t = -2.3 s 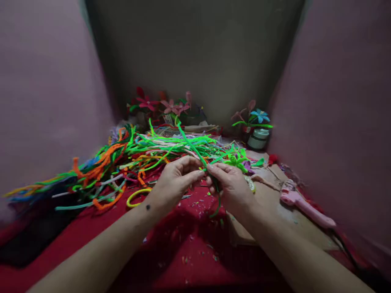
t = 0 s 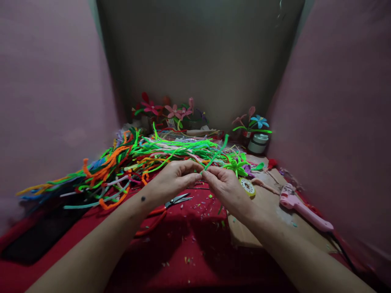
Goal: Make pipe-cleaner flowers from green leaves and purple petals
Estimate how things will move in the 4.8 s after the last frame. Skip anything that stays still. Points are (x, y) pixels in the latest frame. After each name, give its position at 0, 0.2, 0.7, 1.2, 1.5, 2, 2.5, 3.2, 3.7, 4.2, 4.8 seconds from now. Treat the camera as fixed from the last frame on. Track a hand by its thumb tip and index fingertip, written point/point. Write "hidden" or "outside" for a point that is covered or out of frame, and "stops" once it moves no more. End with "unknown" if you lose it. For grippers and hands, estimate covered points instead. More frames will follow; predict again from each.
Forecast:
green pipe-cleaner bundle: (202, 172) (202, 175) (207, 175) (203, 165) (199, 168) (192, 178) (189, 179) (193, 178) (198, 176) (201, 174) (202, 174)
left hand: (204, 177)/(208, 176) (200, 178)/(205, 182) (166, 150)/(162, 157) (198, 169)/(201, 164) (200, 168)/(198, 171) (190, 160)/(187, 167) (189, 158)/(188, 166) (198, 169)/(190, 176) (197, 169)/(194, 177) (195, 165)/(194, 175) (196, 175)/(201, 176)
right hand: (203, 172)/(207, 185) (205, 173)/(212, 186) (209, 177)/(210, 186) (205, 164)/(206, 174) (197, 173)/(199, 183) (193, 192)/(190, 198) (204, 210)/(201, 223) (191, 181)/(191, 184) (198, 175)/(198, 178) (200, 177)/(201, 182) (203, 179)/(206, 186)

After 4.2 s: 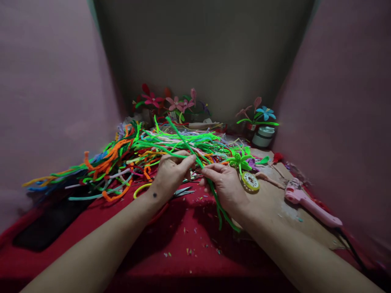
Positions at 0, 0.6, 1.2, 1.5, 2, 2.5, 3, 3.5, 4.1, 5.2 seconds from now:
green pipe-cleaner bundle: (203, 168) (204, 168) (201, 170) (201, 173) (201, 177) (203, 176) (205, 173) (204, 178) (203, 177) (204, 174)
left hand: (196, 158)/(196, 169) (198, 169)/(203, 170) (199, 171)/(201, 174) (200, 174)/(200, 177) (198, 179)/(197, 185) (201, 174)/(198, 180) (201, 174)/(206, 173) (207, 179)/(196, 186) (208, 178)/(196, 185) (204, 173)/(205, 176)
right hand: (202, 170)/(203, 175) (205, 172)/(208, 180) (203, 174)/(206, 182) (204, 176)/(207, 185) (206, 181)/(205, 190) (210, 179)/(208, 188) (207, 176)/(211, 183) (209, 185)/(207, 193) (208, 180)/(208, 189) (206, 178)/(209, 185)

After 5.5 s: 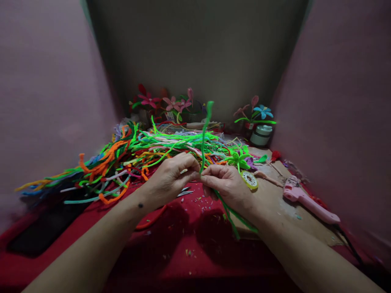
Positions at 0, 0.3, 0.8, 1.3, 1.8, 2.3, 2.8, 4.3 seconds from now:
green pipe-cleaner bundle: (201, 175) (198, 175) (198, 176) (196, 186) (201, 193) stops
left hand: (199, 174)/(196, 178) (198, 175)/(192, 178) (197, 173)/(190, 179) (192, 180)/(187, 185) (192, 171)/(188, 176) (193, 167)/(190, 172) (192, 163)/(189, 169) (194, 162)/(188, 169)
right hand: (201, 179)/(204, 185) (199, 180)/(198, 188) (201, 180)/(201, 188) (199, 173)/(187, 165) (193, 176)/(195, 188) (190, 176)/(193, 183) (189, 180)/(190, 184) (195, 191)/(192, 193)

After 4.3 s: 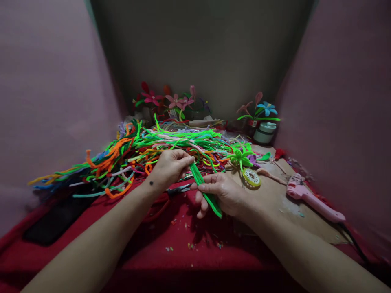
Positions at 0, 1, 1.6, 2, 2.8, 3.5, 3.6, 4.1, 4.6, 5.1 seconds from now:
green pipe-cleaner bundle: (205, 189) (203, 188) (204, 188) (209, 191) (212, 192) (214, 194) (214, 194) (207, 190) (203, 181) (200, 177)
left hand: (196, 159)/(190, 165) (198, 160)/(191, 168) (202, 164)/(197, 167) (204, 166)/(204, 162) (203, 163)/(199, 167) (202, 163)/(196, 168) (203, 162)/(196, 168) (200, 160)/(190, 166) (202, 165)/(191, 175) (199, 162)/(184, 168)
right hand: (197, 187)/(194, 189) (198, 197)/(192, 187) (201, 182)/(193, 180) (203, 174)/(199, 180) (199, 180)/(200, 188) (202, 182)/(201, 189) (202, 182)/(202, 189) (199, 183)/(199, 191) (199, 184)/(199, 192) (199, 183)/(200, 194)

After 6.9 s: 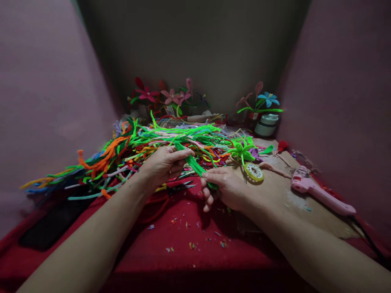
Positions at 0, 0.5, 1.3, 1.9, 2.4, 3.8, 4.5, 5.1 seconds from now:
green pipe-cleaner bundle: (195, 165) (195, 167) (202, 181) (204, 181) (202, 175) (208, 165) (210, 177) (206, 165)
left hand: (193, 153)/(187, 159) (193, 155)/(185, 166) (202, 179)/(202, 184) (201, 177)/(195, 186) (199, 173)/(196, 180) (204, 167)/(203, 174) (203, 174)/(201, 181) (198, 165)/(199, 170)
right hand: (200, 175)/(203, 184) (200, 174)/(203, 184) (201, 186)/(204, 194) (203, 177)/(206, 190) (205, 175)/(205, 176) (207, 170)/(206, 178) (211, 177)/(215, 180) (205, 170)/(206, 169)

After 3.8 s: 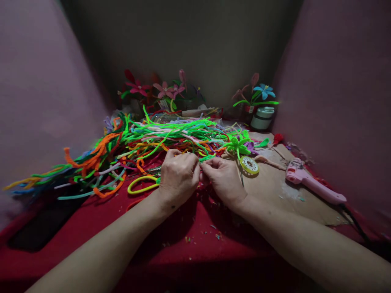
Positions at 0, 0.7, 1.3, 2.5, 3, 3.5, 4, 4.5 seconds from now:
green pipe-cleaner bundle: (202, 160) (204, 172) (201, 160) (192, 146) (188, 153) (192, 157) (194, 158) (195, 164)
left hand: (198, 162)/(198, 169) (197, 169)/(196, 176) (192, 160)/(193, 166) (180, 142)/(168, 125) (199, 161)/(193, 171) (198, 161)/(199, 159) (202, 162)/(199, 169) (198, 161)/(199, 157)
right hand: (201, 165)/(201, 173) (205, 172)/(210, 174) (200, 165)/(200, 164) (202, 163)/(205, 170) (197, 169)/(197, 176) (196, 172)/(198, 172) (197, 172)/(199, 173) (195, 173)/(198, 180)

